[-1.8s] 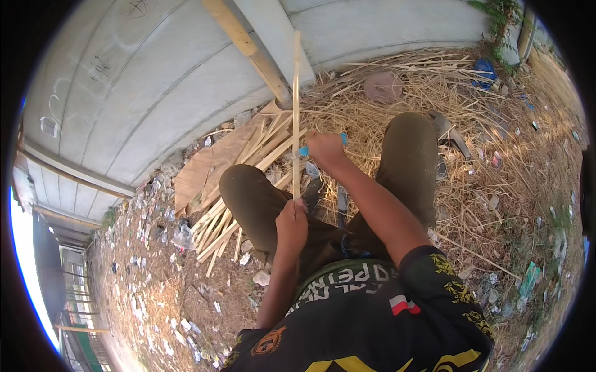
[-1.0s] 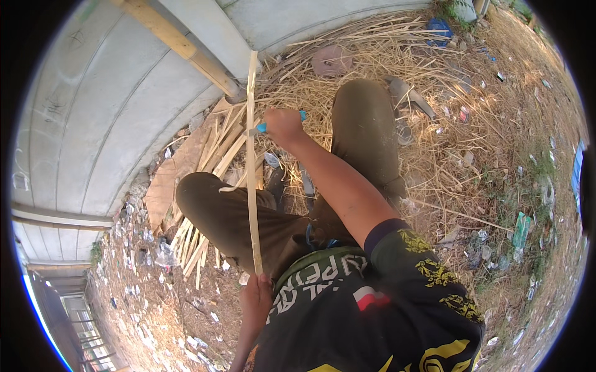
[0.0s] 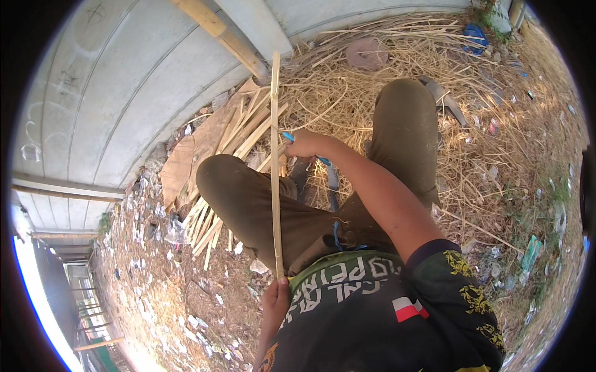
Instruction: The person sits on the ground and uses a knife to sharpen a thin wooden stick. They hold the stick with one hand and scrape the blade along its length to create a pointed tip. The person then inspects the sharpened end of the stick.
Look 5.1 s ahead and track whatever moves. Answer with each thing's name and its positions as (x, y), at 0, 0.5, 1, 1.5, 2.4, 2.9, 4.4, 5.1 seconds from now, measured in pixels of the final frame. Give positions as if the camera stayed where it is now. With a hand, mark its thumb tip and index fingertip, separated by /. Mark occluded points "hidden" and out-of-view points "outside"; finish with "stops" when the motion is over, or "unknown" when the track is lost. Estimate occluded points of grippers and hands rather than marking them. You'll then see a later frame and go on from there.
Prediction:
long thin bamboo stick: (275, 179) (283, 188) (282, 167) (263, 164) (265, 157) (268, 152) (259, 146) (276, 144)
blue utility knife: (302, 146) (309, 130) (304, 124) (283, 134) (352, 170) stops
large black knife: (332, 184) (332, 184) (332, 184) (332, 184) (335, 175) (316, 172) (257, 112) (300, 95)
left hand: (282, 280)/(288, 291) (287, 282)/(287, 294) (283, 277)/(283, 288) (266, 219)/(245, 216) (264, 137)/(278, 142) (271, 136)/(282, 141) (261, 137)/(268, 144) (279, 147)/(283, 158)
right hand: (291, 154)/(292, 158) (304, 134)/(304, 135) (296, 137)/(301, 136) (264, 136)/(269, 138) (332, 200)/(336, 196) (316, 175)/(320, 181) (289, 125)/(297, 121) (314, 109)/(322, 112)

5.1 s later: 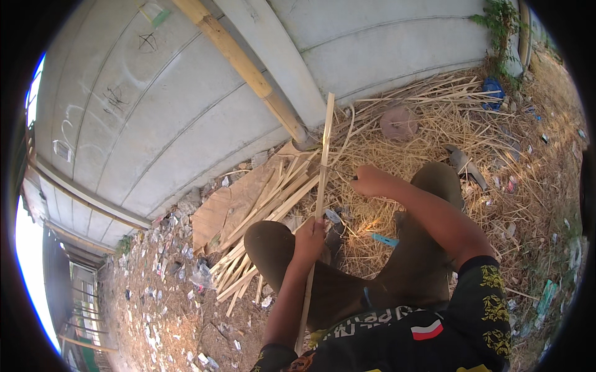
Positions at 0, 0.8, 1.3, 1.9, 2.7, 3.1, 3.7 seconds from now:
large black knife: (345, 177) (335, 158) (337, 153) (343, 151) (336, 141) (373, 124) (341, 140)
left hand: (321, 219)/(323, 229) (323, 220)/(324, 230) (324, 221)/(325, 231) (309, 214)/(315, 225) (316, 218)/(321, 228) stops
right hand: (354, 186)/(360, 189) (355, 164)/(361, 163) (355, 162)/(362, 160) (345, 160)/(354, 164) (354, 161)/(366, 166) (347, 147)/(355, 154) (345, 165)/(354, 169)

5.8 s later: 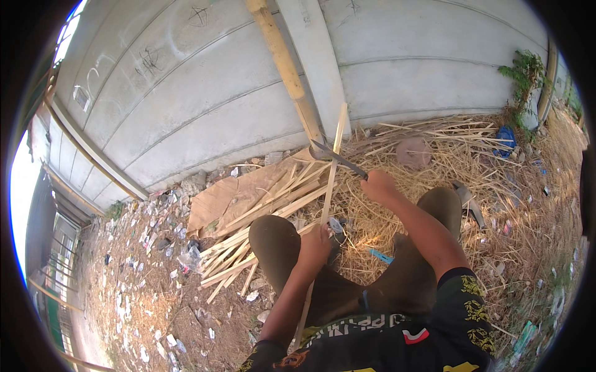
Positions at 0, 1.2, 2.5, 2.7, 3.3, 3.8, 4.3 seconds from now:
long thin bamboo stick: (324, 221) (332, 221) (328, 227) (336, 231) (327, 227) (340, 227) (329, 237)
large black knife: (348, 165) (344, 168) (335, 184) (343, 180) (337, 174) (356, 152) (350, 171)
left hand: (326, 226)/(324, 234) (331, 248)/(331, 258) (323, 261)/(323, 272) (327, 266)/(327, 278) (325, 272)/(324, 281) (330, 277)/(328, 288) (316, 302)/(312, 312)
right hand: (362, 187)/(368, 185) (363, 184)/(371, 183) (351, 205)/(357, 204) (357, 192)/(364, 189) (355, 198)/(362, 200) (369, 176)/(374, 179) (369, 178)/(373, 175)

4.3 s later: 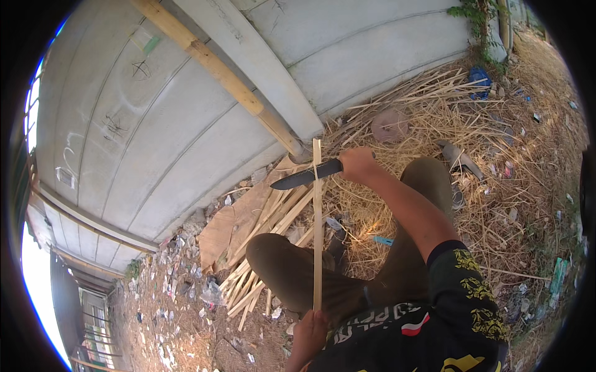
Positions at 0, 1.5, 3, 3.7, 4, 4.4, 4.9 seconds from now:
long thin bamboo stick: (318, 244) (319, 243) (316, 236) (300, 207) (313, 212) (316, 219) (326, 206)
blue utility knife: (382, 240) (382, 240) hidden (348, 168) (342, 173) (338, 185) (348, 170)
large black knife: (319, 172) (336, 161) (372, 214) stops
left hand: (321, 309)/(321, 319) (318, 307)/(327, 316) (316, 302)/(329, 315) (293, 190)/(310, 191) (307, 195)/(321, 197) (313, 199)/(322, 208) (326, 204)/(332, 216)
right hand: (344, 171)/(347, 166) (345, 179)/(352, 183) (379, 250)/(384, 248) (338, 162)/(343, 168) (329, 173)/(338, 180) (329, 187)/(336, 187) (343, 171)/(347, 169)

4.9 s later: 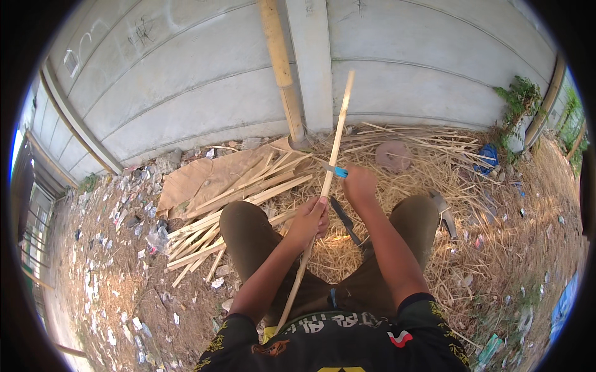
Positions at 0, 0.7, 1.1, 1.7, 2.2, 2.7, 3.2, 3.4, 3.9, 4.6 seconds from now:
long thin bamboo stick: (323, 200) (319, 220) (309, 230) (313, 234) (312, 231) (320, 234) (314, 232) (315, 233) (319, 230) (298, 232)
blue utility knife: (351, 177) (355, 178) (336, 202) (351, 194) (345, 190) (353, 185) (374, 183) (372, 179) (359, 183) (341, 195)
left hand: (325, 198)/(325, 211) (309, 248)/(313, 260) (305, 243)/(309, 252) (311, 249)/(314, 258) (306, 258)/(309, 265) (313, 258)/(313, 264) (309, 255)/(312, 262) (309, 257)/(311, 263) (314, 260)/(309, 268) (308, 214)/(314, 215)
right hand: (346, 176)/(350, 175) (346, 180)/(348, 180) (332, 208)/(333, 208) (347, 193)/(348, 195) (330, 184)/(337, 191) (335, 177)/(346, 185) (370, 163)/(368, 172) (360, 159)/(361, 172) (340, 170)/(343, 176) (327, 190)/(336, 197)

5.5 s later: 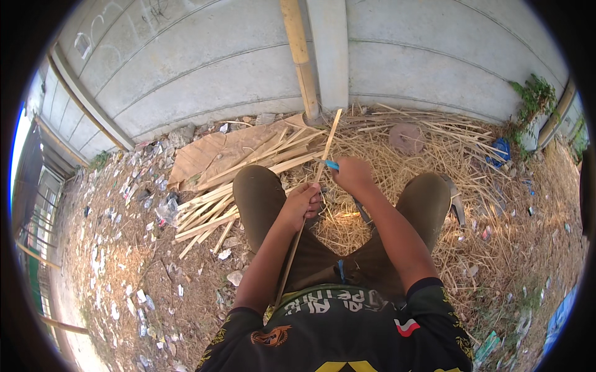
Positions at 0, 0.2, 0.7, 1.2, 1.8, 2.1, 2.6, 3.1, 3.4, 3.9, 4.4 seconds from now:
long thin bamboo stick: (308, 206) (310, 209) (318, 206) (319, 203) (330, 232) (284, 221) (301, 213) (293, 199) (299, 205) (304, 205) (316, 241)
blue utility knife: (345, 171) (347, 172) (353, 161) (356, 156) (390, 155) (349, 158) (330, 177) (323, 180) (331, 174) (339, 162) (386, 154)
left hand: (317, 184)/(316, 192) (320, 187)/(319, 195) (323, 189)/(321, 198) (322, 192)/(320, 204) (316, 245)/(313, 258) (278, 239)/(280, 253) (297, 222)/(306, 235) (295, 198)/(309, 203) (301, 202)/(311, 210) (306, 206)/(315, 216) (306, 259)/(315, 267)
right hand: (334, 170)/(340, 171) (339, 170)/(342, 171) (347, 160)/(348, 162) (351, 152)/(353, 154) (382, 152)/(384, 156) (339, 152)/(343, 159) (315, 168)/(321, 176) (312, 177)/(317, 178) (325, 173)/(326, 175) (333, 155)/(334, 158) (380, 151)/(382, 157)

